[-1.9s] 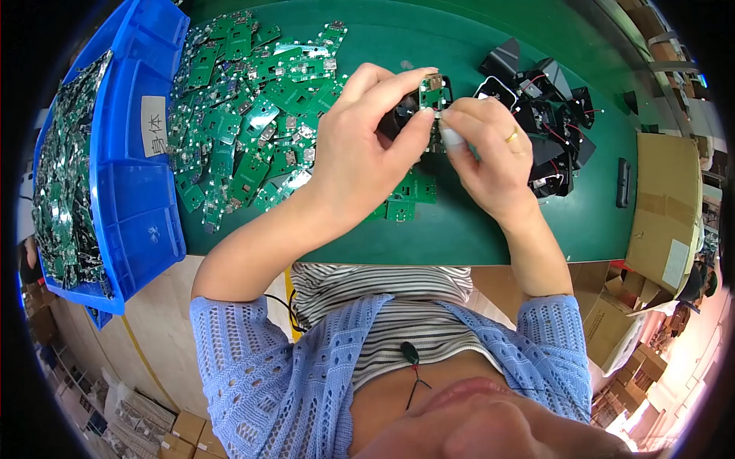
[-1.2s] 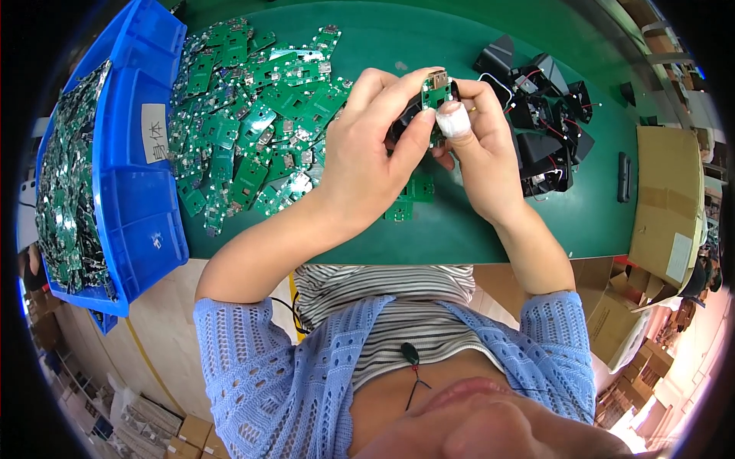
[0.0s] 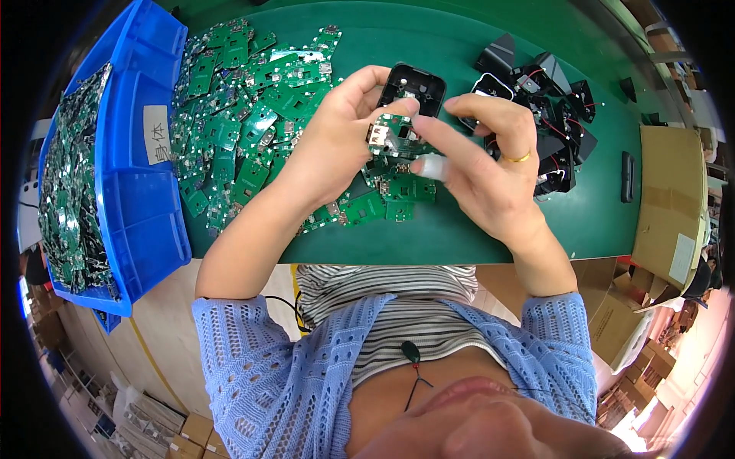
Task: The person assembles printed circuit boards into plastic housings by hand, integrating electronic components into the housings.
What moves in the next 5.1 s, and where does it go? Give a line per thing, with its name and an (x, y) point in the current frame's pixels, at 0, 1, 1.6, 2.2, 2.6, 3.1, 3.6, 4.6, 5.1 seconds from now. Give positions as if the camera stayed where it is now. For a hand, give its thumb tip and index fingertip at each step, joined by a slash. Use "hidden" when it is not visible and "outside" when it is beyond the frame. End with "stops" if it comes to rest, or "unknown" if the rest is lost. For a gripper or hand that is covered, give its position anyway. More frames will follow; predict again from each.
black plastic housing: (413, 90) (432, 106) (402, 97) outside outside outside outside outside outside
green circuit board: (397, 137) (438, 109) (405, 98) outside outside outside outside outside outside
black plastic housing: hidden hidden (648, 95) (630, 82) (618, 73) (479, 73) (376, 3) outside (395, 50)
left hand: (418, 100)/(418, 84) (426, 104)/(430, 80) (414, 81)/(422, 62) outside outside (445, 81)/(437, 39) outside outside (387, 31)/(393, 28)
right hand: (438, 156)/(430, 121) (459, 124)/(457, 106) (477, 107)/(479, 81) (635, 84)/(641, 49) (617, 79)/(621, 61) (492, 76)/outside outside outside (452, 135)/(448, 124)

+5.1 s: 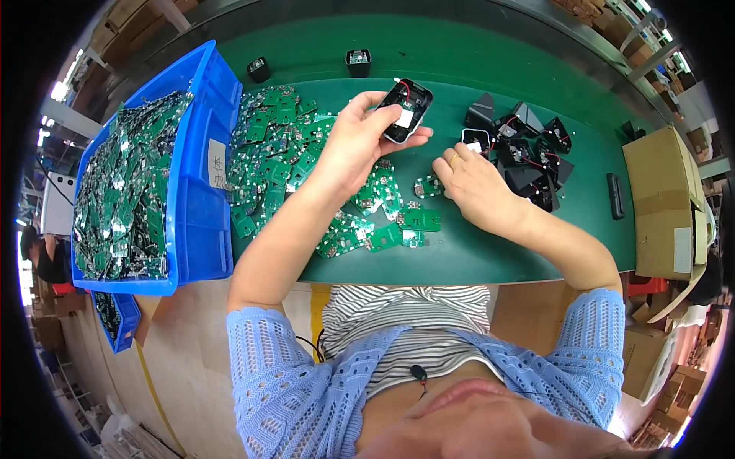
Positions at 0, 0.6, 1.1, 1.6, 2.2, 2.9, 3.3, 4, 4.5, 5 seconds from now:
black plastic housing: (404, 110) (418, 162) (419, 164) (422, 176) (427, 150) (421, 163) (421, 167) (417, 171) (416, 172) (415, 158)
green circuit board: (432, 186) (432, 147) (432, 141) (444, 167) (444, 153) (440, 165) (441, 166) (441, 179) (439, 179) (438, 156)
left hand: (399, 100)/(403, 98) (419, 145)/(420, 136) (423, 145)/(421, 135) (435, 162)/(435, 159) (438, 176)/(445, 164) (435, 177)/(433, 140) (431, 181)/(434, 142) (438, 185)/(447, 162) (432, 181)/(440, 156) (431, 168)/(432, 133)
right hand: (453, 180)/(449, 171) (455, 159)/(463, 129) (456, 150)/(461, 124) (454, 170)/(455, 152) (458, 181)/(458, 170) (461, 183)/(462, 168) (460, 181)/(461, 166) (469, 193)/(461, 175) (464, 194)/(457, 175) (468, 164)/(471, 126)

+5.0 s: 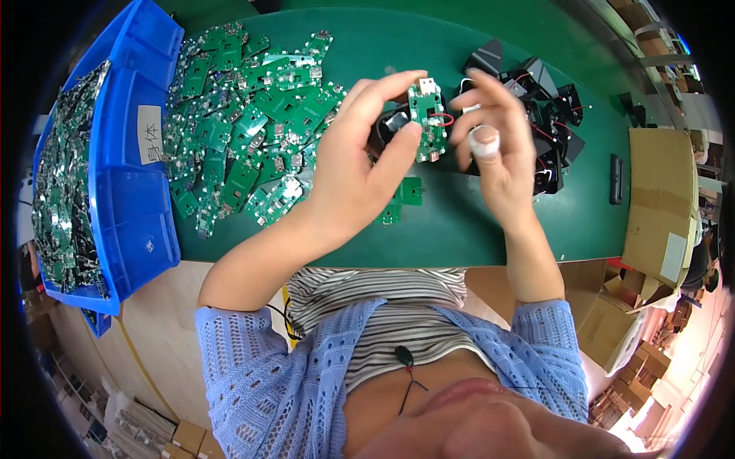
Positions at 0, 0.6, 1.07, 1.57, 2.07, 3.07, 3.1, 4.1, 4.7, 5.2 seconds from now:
black plastic housing: (393, 126) (418, 134) (420, 111) (405, 117) (408, 121) (425, 125) (425, 124) (362, 1) outside outside
green circuit board: (427, 119) (440, 118) (426, 110) (406, 167) (424, 157) (433, 124) (432, 122) outside stops
black plastic housing: (483, 57) (483, 57) (483, 57) (483, 57) (483, 57) (483, 57) (483, 57) (483, 57) (479, 40) (453, 116)
left hand: (414, 129)/(419, 81) (423, 137)/(442, 90) (400, 115)/(407, 75) (414, 129)/(415, 106) (411, 124)/(411, 107) (434, 142)/(418, 94) (432, 141)/(417, 94) outside (466, 61)/(456, 29) (432, 144)/(446, 70)
right hand: (465, 129)/(473, 78) (438, 121)/(440, 117) (460, 127)/(471, 101) (438, 172)/(430, 136) (439, 172)/(435, 150) (439, 147)/(443, 128) (433, 150)/(438, 130) (579, 91)/(578, 74) (525, 52)/(528, 37) (469, 85)/(467, 47)

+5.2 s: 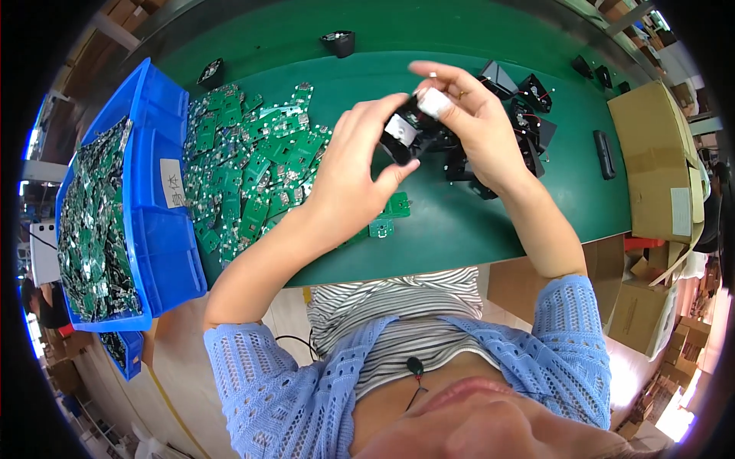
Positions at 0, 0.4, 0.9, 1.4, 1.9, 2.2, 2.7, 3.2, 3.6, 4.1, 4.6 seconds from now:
black plastic housing: (410, 129) (343, 105) (324, 101) (354, 139) (355, 138) (358, 137) (360, 143) (353, 150) (357, 148) (352, 149) (362, 155)
green circuit board: (394, 205) (394, 205) (391, 196) (373, 121) (370, 124) (373, 130) (381, 143) (378, 143) (388, 152) (377, 139) (380, 139)
left hand: (409, 159)/(403, 94) (364, 133)/(337, 80) (333, 112)/(341, 88) (370, 128)/(372, 107) (371, 129)/(377, 110) (378, 133)/(381, 111) (384, 142)/(384, 125) (381, 146)/(377, 134) (385, 159)/(383, 140) (375, 155)/(366, 115) (377, 159)/(378, 118)
right hand: (425, 101)/(418, 70) (394, 133)/(375, 100) (422, 191)/(408, 176) (415, 131)/(425, 95) (413, 129)/(420, 98) (411, 131)/(416, 105) (410, 135)/(409, 123) (405, 151)/(405, 136) (410, 148)/(407, 135) (415, 165)/(404, 144) (414, 167)/(403, 146)

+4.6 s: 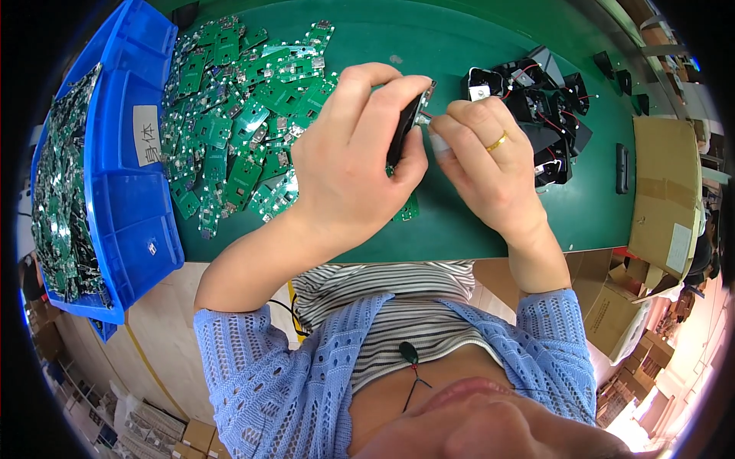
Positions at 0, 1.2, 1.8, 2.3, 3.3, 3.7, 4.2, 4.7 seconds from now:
black plastic housing: (403, 129) (402, 124) (412, 84) (416, 108) (431, 113) (427, 106) (415, 103) outside
green circuit board: (424, 109) (433, 108) (416, 118) (409, 147) (440, 113) (432, 102) (419, 104) outside
left hand: (408, 130)/(426, 82) (425, 128)/(420, 76) (404, 96)/(407, 68) (422, 113)/(416, 102) (428, 122)/(418, 86) (419, 119)/(408, 78) (408, 118)/(411, 71) outside
right hand: (447, 146)/(444, 121) (442, 107)/(437, 90) (450, 123)/(471, 89) (430, 168)/(421, 147) (460, 120)/(456, 111) (447, 130)/(443, 112) (422, 133)/(424, 84) (574, 56)/(593, 33)

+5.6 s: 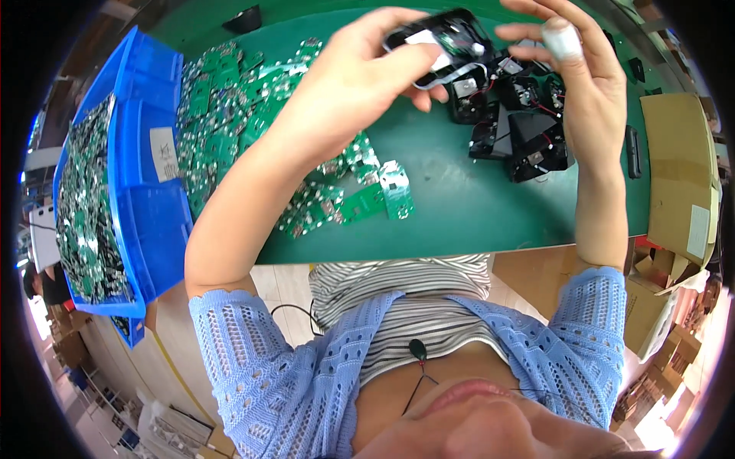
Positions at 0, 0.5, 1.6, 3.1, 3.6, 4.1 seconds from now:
black plastic housing: (440, 48) (353, 65) (389, 97) (388, 119) (382, 112) (374, 110)
green circuit board: (396, 190) (403, 165) (403, 105) (422, 134) (417, 118) (414, 116)
left hand: (433, 42)/(439, 40) (358, 52)/(366, 43) (396, 89)/(405, 77) (423, 110)/(422, 99) (417, 114)/(415, 82) (410, 115)/(404, 83)
right hand: (516, 41)/(500, 18) (418, 198)/(417, 172) (451, 126)/(474, 86) (441, 120)/(442, 102) (452, 122)/(448, 105) (445, 128)/(443, 111)

